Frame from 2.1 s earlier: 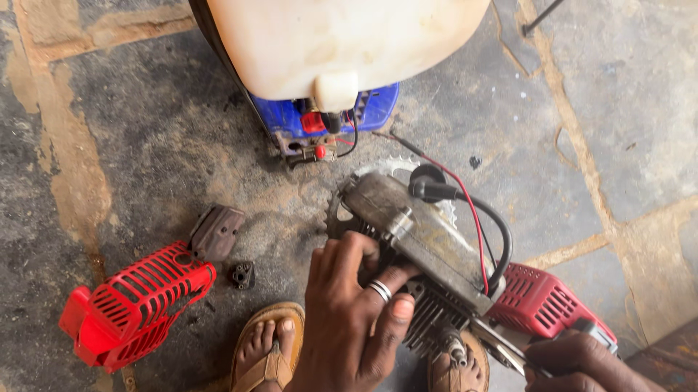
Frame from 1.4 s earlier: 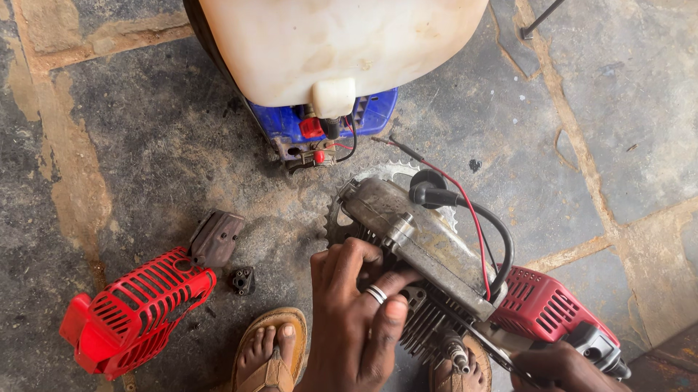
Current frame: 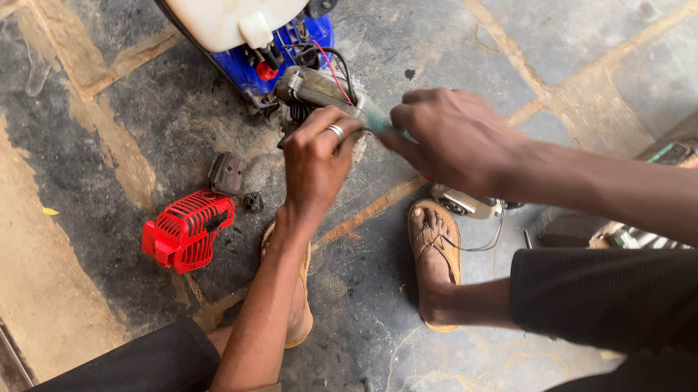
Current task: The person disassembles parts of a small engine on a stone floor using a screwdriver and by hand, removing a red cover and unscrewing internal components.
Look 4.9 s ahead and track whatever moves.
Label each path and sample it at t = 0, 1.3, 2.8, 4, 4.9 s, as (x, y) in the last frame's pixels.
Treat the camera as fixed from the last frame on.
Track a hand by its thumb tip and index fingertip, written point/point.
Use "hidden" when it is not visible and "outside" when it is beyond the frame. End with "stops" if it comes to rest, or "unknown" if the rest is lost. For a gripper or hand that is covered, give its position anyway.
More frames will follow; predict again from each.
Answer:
right hand: (385, 139)/(421, 144) (397, 116)/(412, 134) (380, 114)/(403, 105) (398, 95)/(399, 88) (374, 122)/(378, 85)

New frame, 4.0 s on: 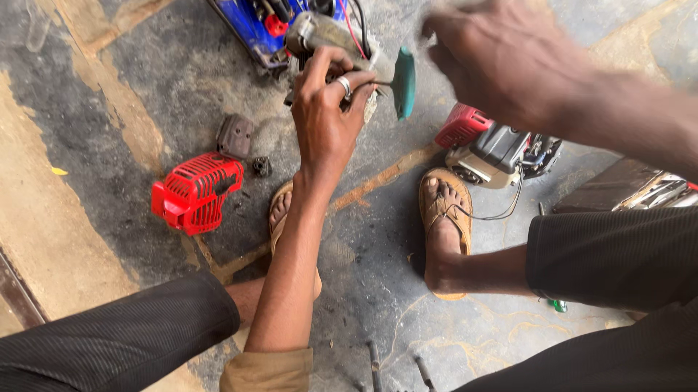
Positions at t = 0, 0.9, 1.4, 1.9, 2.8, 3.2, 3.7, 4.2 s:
teal T-handle hex key: (399, 84) (396, 87) (401, 86) (396, 88) (395, 94) (399, 84) (391, 93) (402, 105)
grey metal engine block with spark plug wire: (333, 41) (332, 43) (325, 41) (333, 38) (328, 40) (327, 38) (327, 40) (346, 56)
left hand: (375, 90)/(372, 76) (371, 91)/(369, 76) (375, 91)/(371, 75) (374, 89)/(372, 73) (371, 89)/(366, 78) (372, 89)/(368, 73) (372, 90)/(367, 77) (376, 102)/(332, 71)
right hand: (427, 54)/(427, 46) (400, 83)/(405, 41) (413, 78)/(419, 68) (402, 101)/(397, 55) (400, 96)/(399, 58) (415, 90)/(397, 34) (403, 75)/(382, 58) (393, 109)/(411, 108)

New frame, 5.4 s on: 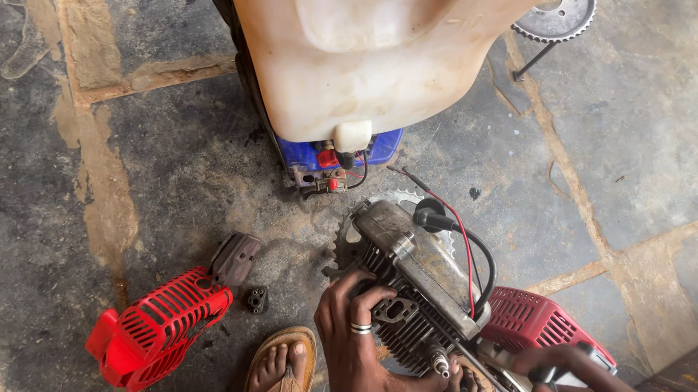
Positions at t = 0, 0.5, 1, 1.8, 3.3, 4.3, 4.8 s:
teal T-handle hex key: (504, 381) (482, 387) (491, 382) (465, 374) (389, 355) stops
grey metal engine block with spark plug wire: (417, 272) (423, 278) (425, 278) (417, 289) (410, 259) (404, 248) (404, 248)
small black intake spacer block: (256, 299) (256, 299) (256, 299) (256, 299) (256, 299) (256, 299) (273, 288)
left hand: (457, 359)/(386, 288) (461, 361)/(391, 294) (462, 359)/(392, 290) (404, 356)/(388, 276) (418, 232)/(377, 183) (232, 319)/(221, 281) (265, 308)/(274, 289)
right hand: (536, 386)/(521, 367) outside/(515, 365) outside/(511, 374) outside (492, 343)/(493, 264) outside/(433, 377) outside/(441, 391)

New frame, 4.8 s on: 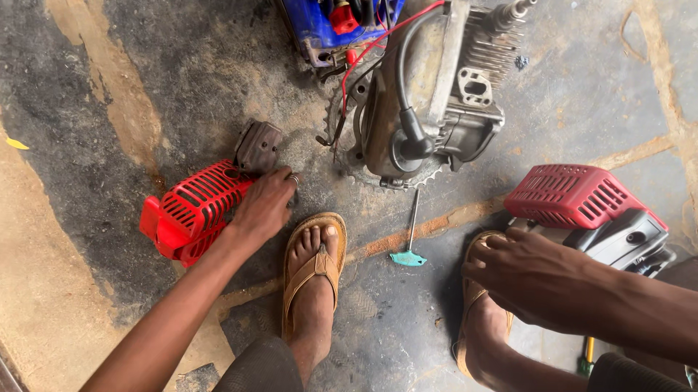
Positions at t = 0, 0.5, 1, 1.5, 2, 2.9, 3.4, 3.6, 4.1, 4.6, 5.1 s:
grey metal engine block with spark plug wire: (431, 98) (431, 98) (431, 98) (431, 98) (431, 98) (376, 80) (405, 30) (406, 22) (411, 24) (416, 53) (419, 81)
small black intake spacer block: (292, 185) (380, 248) (412, 250) (421, 255) (435, 254) hidden hidden hidden (549, 115) (533, 115) hidden
left hand: (286, 204)/(293, 186) (395, 279)/(386, 237) (403, 245)/(408, 230) (407, 257)/(413, 241) (422, 257)/(426, 239) (537, 76)/(560, 30) (525, 82)/(547, 55) (529, 70)/(556, 40) (537, 54)/(564, 26) (485, 69)/(496, 45) (495, 132)/(499, 117)
right hand: (493, 301)/(463, 271) (436, 268)/(417, 227) (436, 275)/(424, 243) (443, 270)/(435, 244) (450, 265)/(448, 241) (524, 142)/(533, 102) (520, 120)/(537, 73) (522, 121)/(545, 78) (530, 126)/(565, 67) (537, 128)/(558, 71) (538, 129)/(555, 70)

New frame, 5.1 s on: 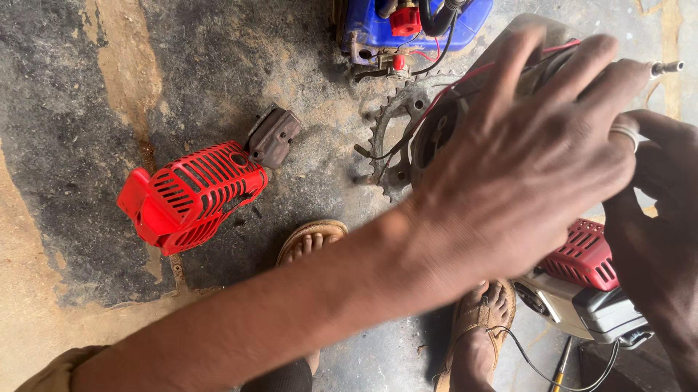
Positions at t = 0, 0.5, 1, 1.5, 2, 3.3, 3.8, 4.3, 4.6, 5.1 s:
grey metal engine block with spark plug wire: (480, 98) (493, 109) (487, 109) (492, 111) (560, 104) hidden (560, 164) (508, 127) (498, 112) (498, 105)
green and yellow screwdriver: (561, 373) (561, 373) (561, 373) (561, 373) (561, 373) (561, 373) (540, 359) outside outside outside
left hand: (564, 168)/(574, 154) (577, 141)/(562, 143) (565, 154)/(545, 156) (605, 145)/(582, 109) (540, 70)/(497, 14) unknown
right hand: (592, 171)/(623, 118) (576, 191)/(624, 132) (582, 195)/(625, 153) (567, 185)/(638, 130) (543, 162)/(588, 112) (630, 367)/(632, 357) (527, 388)/(546, 377) outside outside outside

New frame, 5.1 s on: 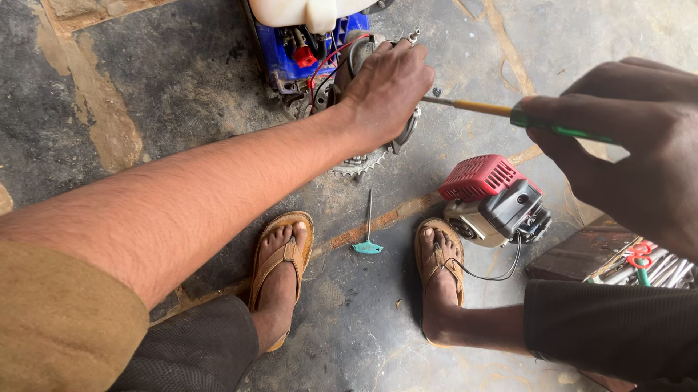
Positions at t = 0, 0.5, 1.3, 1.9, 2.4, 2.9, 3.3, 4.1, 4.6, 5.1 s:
grey metal engine block with spark plug wire: (376, 103) (379, 102) (378, 98) (377, 97) (383, 96) (355, 110) (358, 110) (368, 103) (368, 101) (380, 110)
green and yellow screwdriver: (507, 112) (502, 112) (490, 126) (481, 130) (479, 112) (444, 108) (463, 119) (475, 117) (491, 137) (534, 61)
left hand: (404, 82)/(407, 89) (404, 83)/(410, 86) (404, 78)/(408, 84) (404, 78)/(406, 84) (390, 87)/(398, 92) (373, 91)/(375, 100) (370, 96)/(372, 105) (389, 88)/(387, 101) (389, 83)/(391, 96) (377, 76)/(394, 57)
right hand: (531, 121)/(518, 101) (521, 122)/(507, 102) (498, 163)/(517, 119) (508, 148)/(524, 127) (537, 139)/(521, 89) (473, 137)/(475, 109) (486, 138)/(500, 107) (503, 132)/(526, 138) (513, 131)/(531, 127) (561, 64)/(577, 45)

